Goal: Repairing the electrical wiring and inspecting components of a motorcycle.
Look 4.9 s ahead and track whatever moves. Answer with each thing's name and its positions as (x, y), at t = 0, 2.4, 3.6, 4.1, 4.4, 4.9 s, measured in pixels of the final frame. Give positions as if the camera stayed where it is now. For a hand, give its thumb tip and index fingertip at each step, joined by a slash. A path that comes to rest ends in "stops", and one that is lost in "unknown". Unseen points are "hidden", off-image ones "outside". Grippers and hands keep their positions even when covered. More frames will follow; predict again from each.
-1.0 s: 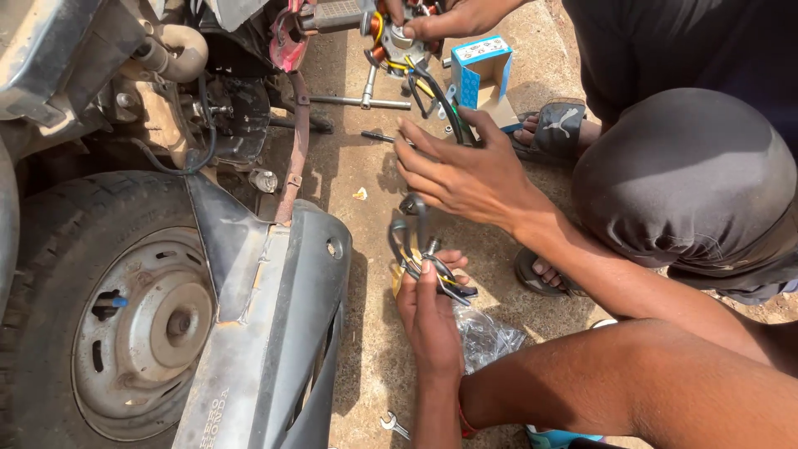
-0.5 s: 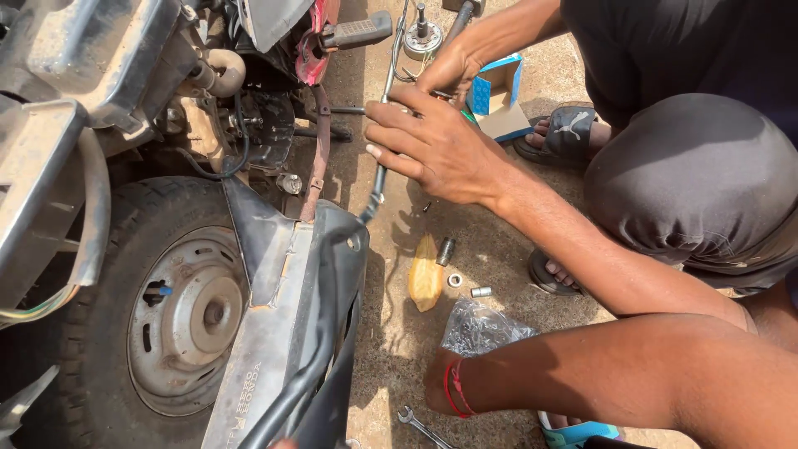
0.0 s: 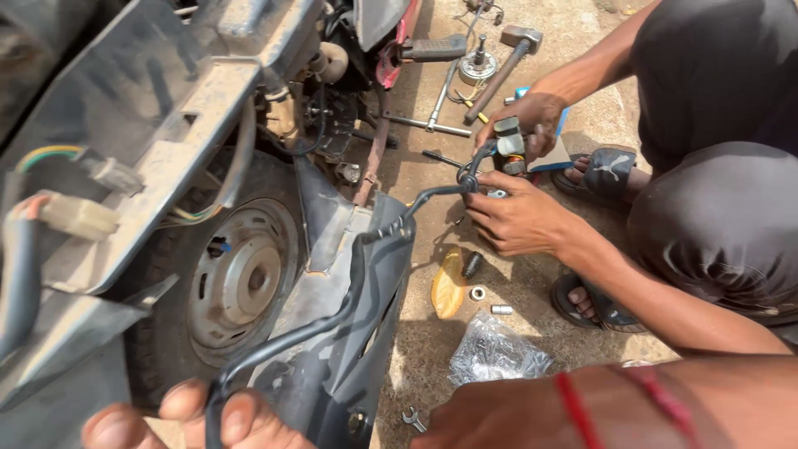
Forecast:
black-sleeved wiring harness: (343, 312) (506, 280) (423, 290) (416, 301) (431, 274) (494, 221)
left hand: outside (566, 331)/(520, 247) (433, 293)/(406, 253) (424, 299)/(420, 274) (437, 290)/(424, 247) (547, 292)/(449, 230)
right hand: (484, 196)/(494, 195) outside/(369, 16) (441, 269)/(436, 226) (431, 249)/(429, 226) (470, 203)/(462, 166) (569, 61)/(579, 10)

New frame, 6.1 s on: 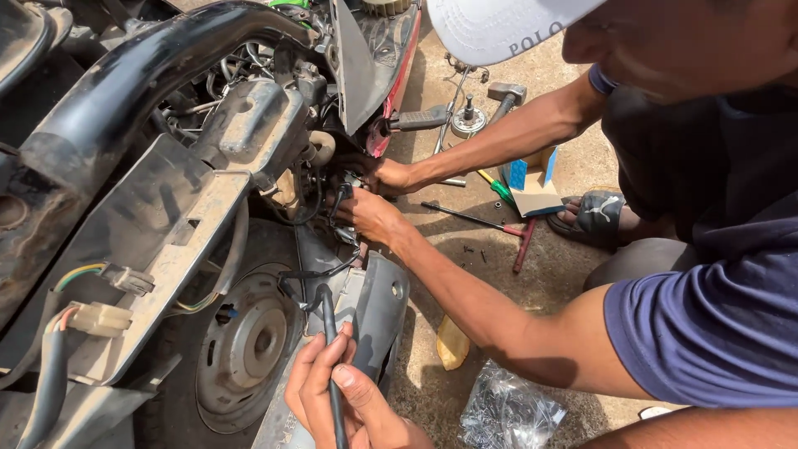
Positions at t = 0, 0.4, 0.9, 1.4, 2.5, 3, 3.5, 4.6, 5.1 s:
black-sleeved wiring harness: (329, 324) (332, 315) (321, 315) (294, 316) hidden (318, 323) (366, 311) (364, 288) (324, 295)
left hand: (339, 363)/(341, 342) (340, 360)/(338, 335) (332, 362)/(321, 343) (288, 376)/(268, 352) unknown
right hand: (355, 215)/(350, 208) (341, 208)/(330, 199) (345, 218)/(354, 219) (346, 214)/(353, 211) (352, 197)/(356, 194) (342, 151)/(333, 146) (328, 114)/(330, 110) (344, 186)/(341, 188) (330, 164)/(335, 163)

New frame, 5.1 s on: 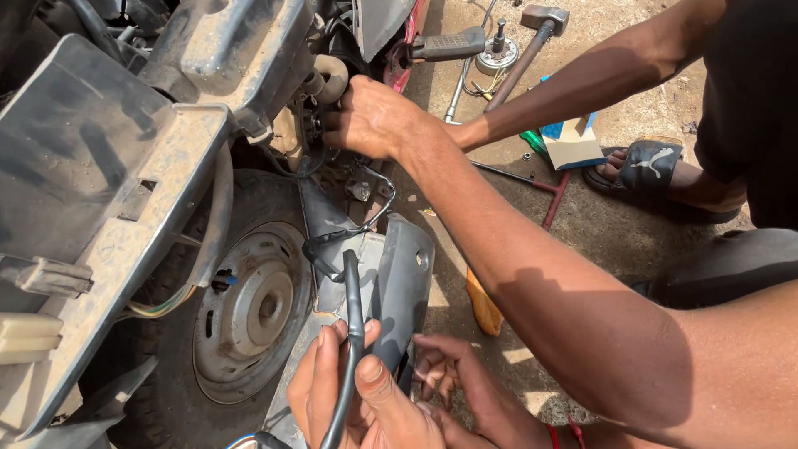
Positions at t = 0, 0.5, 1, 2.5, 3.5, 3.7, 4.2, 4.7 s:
black-sleeved wiring harness: (354, 306) (348, 295) (342, 295) (309, 317) (309, 315) (316, 313) (314, 311) (323, 305)
left hand: (363, 355)/(329, 333) (361, 342)/(329, 323) (356, 340)/(326, 326) (329, 380)/(299, 374) (334, 372)/(306, 367) (337, 365)/(313, 360) (330, 362)/(308, 354) (340, 357)/(313, 349)
right hand: (343, 125)/(349, 124) (445, 383)/(434, 345) (458, 381)/(454, 370) (474, 393)/(474, 385) (466, 390)/(472, 384) (449, 371)/(455, 370) (401, 352)/(413, 357) (392, 355)/(402, 351)

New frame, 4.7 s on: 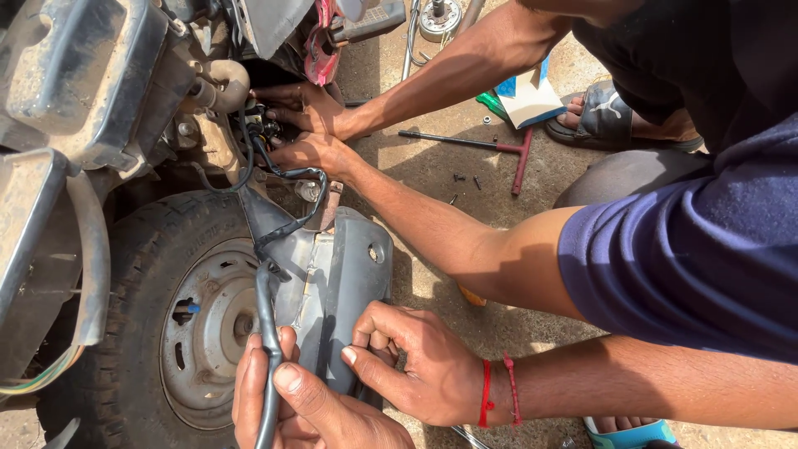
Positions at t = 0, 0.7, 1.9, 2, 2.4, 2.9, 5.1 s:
black-sleeved wiring harness: (266, 312) (272, 309) hidden hidden hidden (357, 280) (447, 313)
left hand: (287, 368)/(258, 361) (289, 366)/(267, 347) unknown
right hand: (349, 359)/(360, 354) (346, 364)/(362, 360) (312, 186)/(314, 183) (372, 203)/(373, 201) (429, 261)/(427, 257) (419, 308)/(427, 305) (372, 69)/(368, 81)

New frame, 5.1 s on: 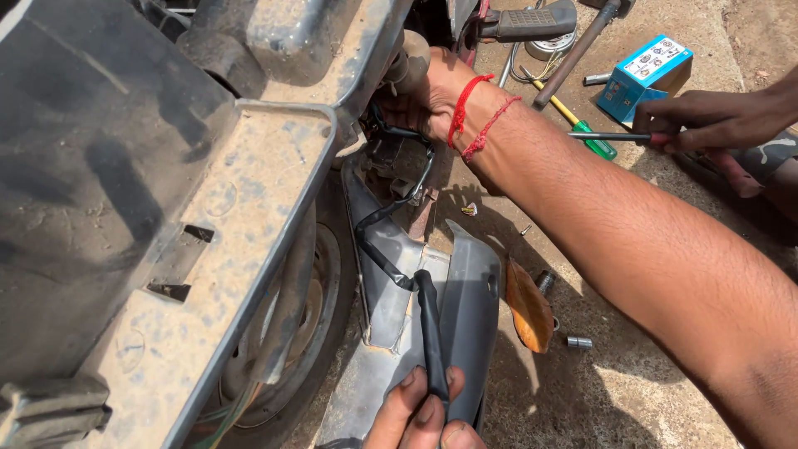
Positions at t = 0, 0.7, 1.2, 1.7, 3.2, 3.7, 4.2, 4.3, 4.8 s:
black-sleeved wiring harness: (429, 318) (445, 302) (427, 294) (384, 283) (447, 304) (444, 313) (441, 321) (452, 319) (453, 325)
left hand: (414, 399)/(422, 378) (444, 404)/(441, 366) (466, 389)/(440, 369) (410, 358)/(392, 333) (481, 410)/(457, 386) unknown
right hand: (375, 49)/(369, 61) (444, 69)/(437, 80) (380, 15)/(370, 27) (329, 39)/(318, 65) (367, 81)/(363, 89) (399, 75)/(388, 73) (373, 91)/(366, 80) (381, 105)/(374, 93) (404, 101)/(405, 105)

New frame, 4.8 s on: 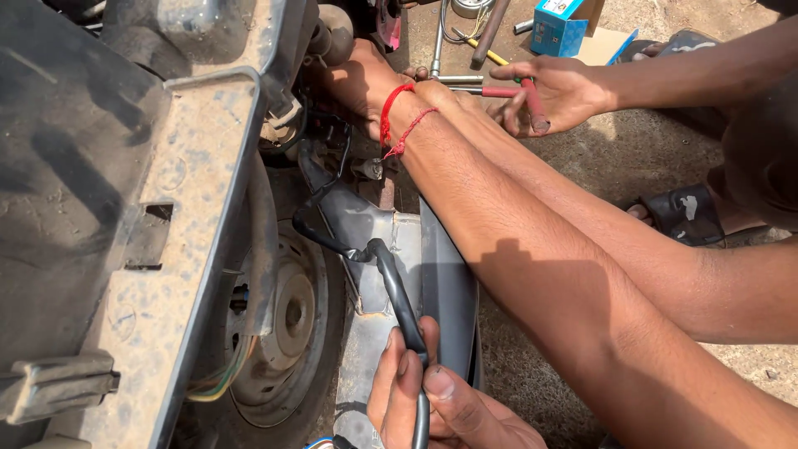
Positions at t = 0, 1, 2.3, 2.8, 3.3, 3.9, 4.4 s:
black-sleeved wiring harness: (395, 289) (401, 285) (409, 271) (394, 286) (401, 302) (410, 322) (418, 395)
left hand: (431, 375)/(415, 358) (432, 368)/(419, 351) (444, 367)/(429, 348) (444, 374)/(427, 357) unknown
right hand: (306, 66)/(309, 71) (302, 52)/(305, 53) (303, 28)/(294, 42) (282, 55)/(281, 60) (276, 52)/(275, 48) (301, 83)/(294, 57) (374, 199)/(370, 146)

